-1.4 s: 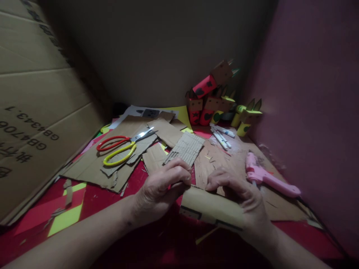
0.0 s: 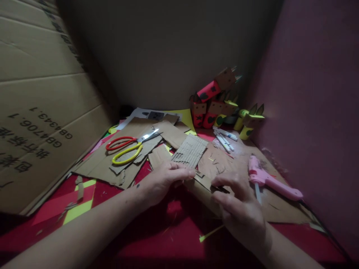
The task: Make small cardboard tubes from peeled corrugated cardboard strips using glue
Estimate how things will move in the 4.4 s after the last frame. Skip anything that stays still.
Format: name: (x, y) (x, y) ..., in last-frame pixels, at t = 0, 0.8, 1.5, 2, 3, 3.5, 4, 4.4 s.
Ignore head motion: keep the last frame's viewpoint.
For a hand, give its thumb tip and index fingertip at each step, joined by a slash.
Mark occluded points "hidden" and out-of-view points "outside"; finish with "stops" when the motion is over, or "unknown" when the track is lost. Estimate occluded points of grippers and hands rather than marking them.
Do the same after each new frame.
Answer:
rolled cardboard tube: (204, 192) (197, 193) (196, 177) (202, 169) (214, 164) (217, 158) (224, 143) (215, 131)
peeled corrugated cardboard strip: (190, 152) (190, 152) (190, 152) (190, 152) (190, 152) (185, 153) (186, 152) (167, 134)
left hand: (196, 173)/(186, 185) (190, 180)/(194, 182) (175, 152)/(176, 153) (183, 164)/(186, 170) (183, 175)/(187, 176) (168, 149)/(167, 157) (176, 152)/(177, 141) (161, 139)/(156, 127)
right hand: (223, 196)/(212, 204) (217, 206)/(206, 196) (196, 171)/(190, 151) (203, 176)/(199, 154) (201, 170)/(207, 158) (205, 163)/(211, 154) (213, 144)/(218, 140) (207, 135)/(213, 128)

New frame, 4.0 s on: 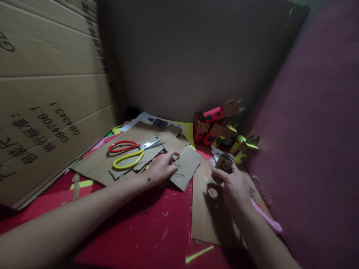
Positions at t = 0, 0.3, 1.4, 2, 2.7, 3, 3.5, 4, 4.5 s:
rolled cardboard tube: (222, 167) (215, 153) (208, 157) stops
peeled corrugated cardboard strip: (185, 167) (171, 147) (183, 160) (186, 169) (194, 188) (194, 187) (195, 185) (188, 185) (186, 189)
left hand: (177, 166)/(179, 155) (167, 153)/(163, 140) (174, 159)/(174, 148) (182, 191)/(189, 185) (187, 200)/(189, 201) (190, 205)/(192, 203) (188, 199)/(193, 192) (190, 205)/(193, 204) (189, 201)/(192, 198)
right hand: (213, 167)/(217, 163) (208, 155)/(214, 150) (189, 172)/(186, 164) (191, 168)/(190, 160) (190, 178)/(193, 165) (191, 175)/(192, 164) (192, 174)/(193, 162) (185, 178)/(185, 175) (179, 187)/(179, 174)

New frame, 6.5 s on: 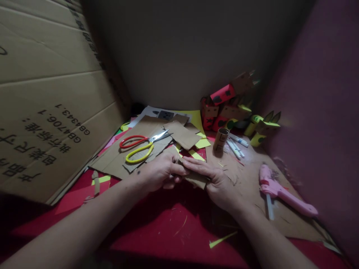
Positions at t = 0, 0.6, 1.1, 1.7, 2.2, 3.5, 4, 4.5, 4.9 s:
peeled corrugated cardboard strip: (194, 174) (195, 175) (192, 156) (198, 153) (202, 154) (190, 173) (188, 174) (181, 163) (181, 167)
left hand: (189, 173)/(186, 174) (184, 162)/(190, 172) (184, 151)/(186, 159) (185, 157)/(190, 163) (185, 161)/(191, 169) (183, 172)/(194, 164) (188, 174)/(195, 164) (184, 152)/(188, 153) (177, 140)/(180, 151)
right hand: (188, 180)/(182, 162) (191, 178)/(186, 169) (209, 161)/(208, 157) (207, 163)/(207, 163) (208, 163)/(209, 160) (199, 177)/(198, 173) (197, 176)/(197, 172) (197, 183)/(198, 178) (193, 187)/(200, 171)

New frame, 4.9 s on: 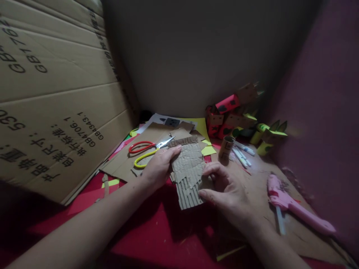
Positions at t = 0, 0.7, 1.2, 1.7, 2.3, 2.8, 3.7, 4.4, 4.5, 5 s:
peeled corrugated cardboard strip: (188, 173) (195, 191) (207, 196) (204, 189) (210, 175) (197, 165) (202, 162) (199, 158) (200, 159) (200, 188)
left hand: (184, 147)/(188, 157) (193, 159)/(197, 170) (207, 203)/(208, 201) (206, 182)/(206, 187) (206, 181)/(203, 190) (200, 168)/(202, 168) (201, 180)/(196, 180) (198, 181)/(196, 180) (198, 185)/(197, 182) (201, 170)/(194, 181)
right hand: (200, 193)/(207, 178) (201, 188)/(206, 154) (221, 161)/(208, 159) (207, 170)/(202, 164) (204, 174)/(201, 163) (199, 176)/(199, 188) (199, 176)/(199, 186) (201, 174)/(199, 188) (200, 173)/(198, 185) (206, 170)/(197, 163)

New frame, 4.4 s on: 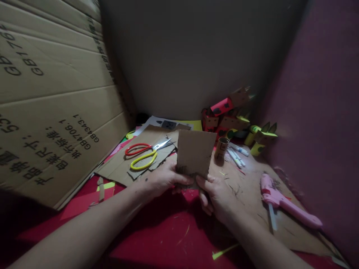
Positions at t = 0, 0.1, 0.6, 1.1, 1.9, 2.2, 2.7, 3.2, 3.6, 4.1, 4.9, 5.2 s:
peeled corrugated cardboard strip: (195, 159) (195, 160) (196, 188) (201, 207) (155, 235) (170, 219) (153, 235) (153, 235) (153, 235) (153, 235) (174, 232) (186, 206)
left hand: (194, 181)/(193, 181) (194, 186)/(193, 183) (196, 170)/(190, 182) (197, 168)/(195, 181) (162, 216)/(166, 176) outside/(175, 226) (144, 205)/(150, 185) (129, 208)/(132, 188) (153, 209)/(157, 209) (128, 200)/(130, 197) (137, 213)/(140, 200) (175, 181)/(177, 181)
right hand: (197, 174)/(195, 188) (196, 174)/(194, 185) (201, 170)/(193, 164) (199, 170)/(192, 168) outside/(166, 207) outside/(165, 222) (160, 209)/(157, 209) (146, 197)/(142, 194) (166, 194)/(165, 194) (153, 204)/(151, 201) (174, 212)/(179, 208) (192, 186)/(191, 177)

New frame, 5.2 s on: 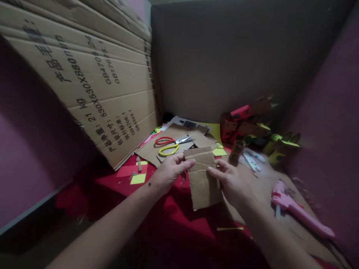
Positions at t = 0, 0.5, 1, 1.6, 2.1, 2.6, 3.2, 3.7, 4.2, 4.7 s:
peeled corrugated cardboard strip: (203, 178) (218, 172) (216, 167) (214, 172) (216, 168) (219, 166) (220, 169) (218, 171) (216, 173) (213, 173)
scissors with red and yellow handles: (172, 144) (172, 144) (172, 144) (173, 144) (168, 140) (179, 151) (198, 170) (198, 172) (195, 169) hidden
left hand: (196, 161)/(197, 164) (222, 151)/(221, 155) (217, 157)/(214, 161) (170, 149)/(171, 144) (169, 144)/(169, 138) unknown
right hand: (208, 168)/(208, 163) (224, 152)/(221, 148) (227, 149)/(225, 146) (221, 158)/(221, 154) (225, 158)/(226, 154) (228, 156)/(228, 149) (226, 158)/(225, 152) (224, 159)/(223, 155) stops

